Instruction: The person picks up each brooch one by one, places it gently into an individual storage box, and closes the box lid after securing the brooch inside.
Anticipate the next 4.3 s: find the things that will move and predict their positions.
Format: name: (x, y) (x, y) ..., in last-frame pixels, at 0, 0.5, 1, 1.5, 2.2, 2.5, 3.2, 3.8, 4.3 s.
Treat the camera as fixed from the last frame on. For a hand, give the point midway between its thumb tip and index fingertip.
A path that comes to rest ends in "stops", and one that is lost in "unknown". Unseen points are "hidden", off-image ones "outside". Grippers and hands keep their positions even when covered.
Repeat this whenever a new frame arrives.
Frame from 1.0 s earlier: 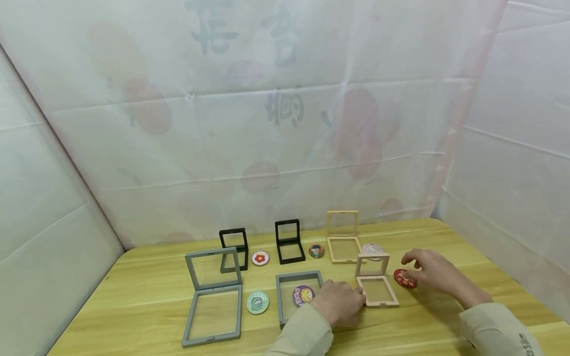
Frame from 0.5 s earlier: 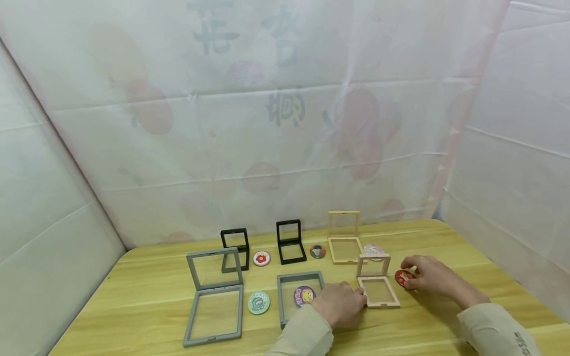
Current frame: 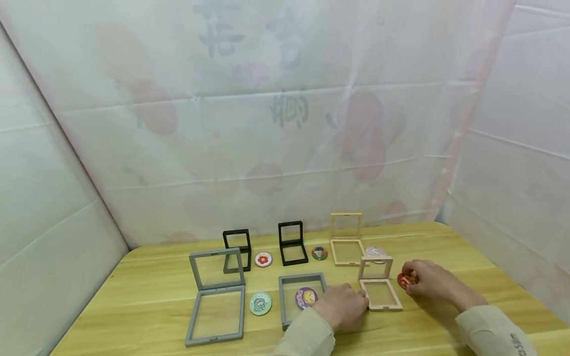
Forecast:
red round brooch: (408, 281) (406, 280) (405, 278) (405, 278) (403, 281) (399, 282) (396, 285) (389, 287) (384, 290)
right hand: (413, 289) (413, 288) (411, 287) (413, 288) (409, 292) (406, 293) (401, 297) (396, 298) (392, 300)

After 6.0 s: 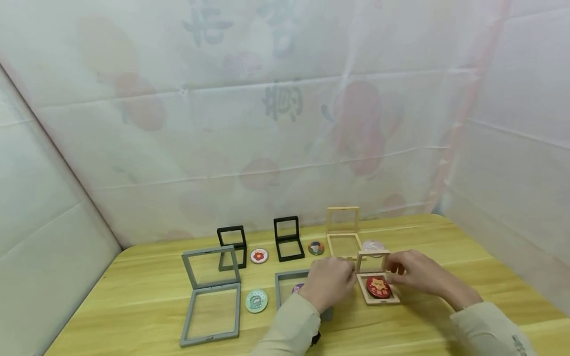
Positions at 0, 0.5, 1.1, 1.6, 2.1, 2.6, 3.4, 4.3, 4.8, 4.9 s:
left hand: (356, 279) (356, 273) (361, 272) (364, 268) (365, 268) (368, 259) (366, 268) (366, 272) (370, 280) (369, 281)
right hand: (392, 283) (398, 271) (397, 255) (393, 256) (392, 256) (389, 261) (390, 265) (392, 269) stops

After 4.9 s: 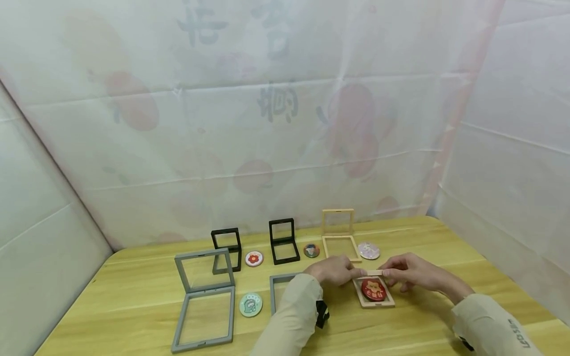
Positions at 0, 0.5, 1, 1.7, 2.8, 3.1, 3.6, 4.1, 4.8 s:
left hand: (365, 284) (368, 285) (368, 290) (365, 301) (371, 303) (371, 305) (370, 304) (369, 304) (369, 297)
right hand: (388, 276) (388, 279) (390, 285) (391, 294) (387, 294) stops

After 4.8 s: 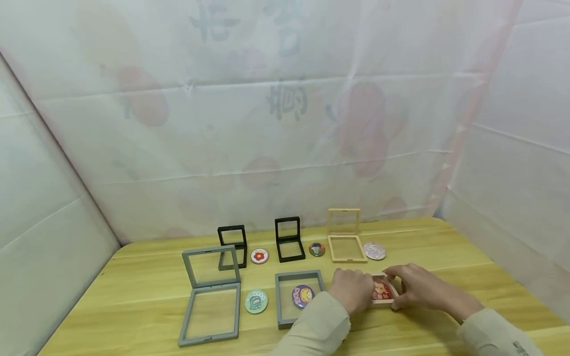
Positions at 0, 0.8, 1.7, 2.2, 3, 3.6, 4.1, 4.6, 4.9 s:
left hand: (374, 297) (359, 292) (331, 290) (322, 290) (295, 295) (275, 300) (262, 301) (246, 307) (238, 308)
right hand: (393, 299) (380, 285) (358, 282) (342, 282) (327, 284) (310, 288) (299, 288) (289, 290) (286, 291)

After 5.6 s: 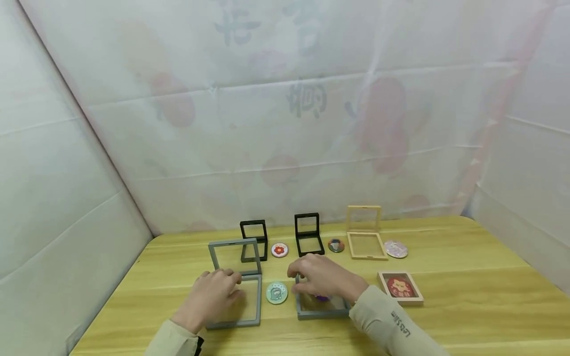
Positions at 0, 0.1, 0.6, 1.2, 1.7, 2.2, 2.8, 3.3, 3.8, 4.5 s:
mint green round brooch: (277, 293) (277, 293) (277, 293) (277, 293) (277, 293) (279, 291) (278, 292) (278, 292) (272, 289) (265, 290)
left hand: (242, 294) (241, 295) (227, 298) (218, 312) (222, 316) (229, 316) stops
right hand: (293, 288) (292, 290) (286, 292) (284, 292) (280, 297) (282, 296) (284, 303) (283, 300) (276, 297) (269, 298)

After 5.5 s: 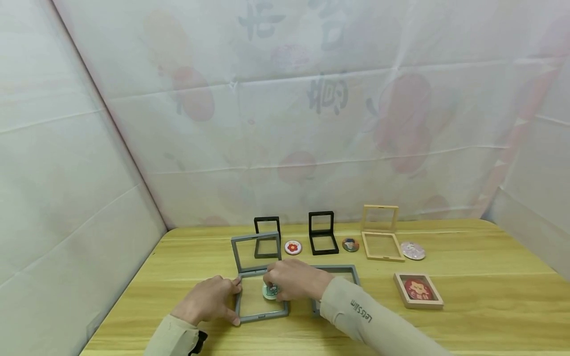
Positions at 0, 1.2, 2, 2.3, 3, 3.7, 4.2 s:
left hand: (242, 312) (243, 312) (242, 308) (241, 290) (232, 272) (227, 251) (227, 246)
right hand: (276, 300) (269, 301) (271, 290) (280, 286) (287, 276) (283, 258) (284, 244)

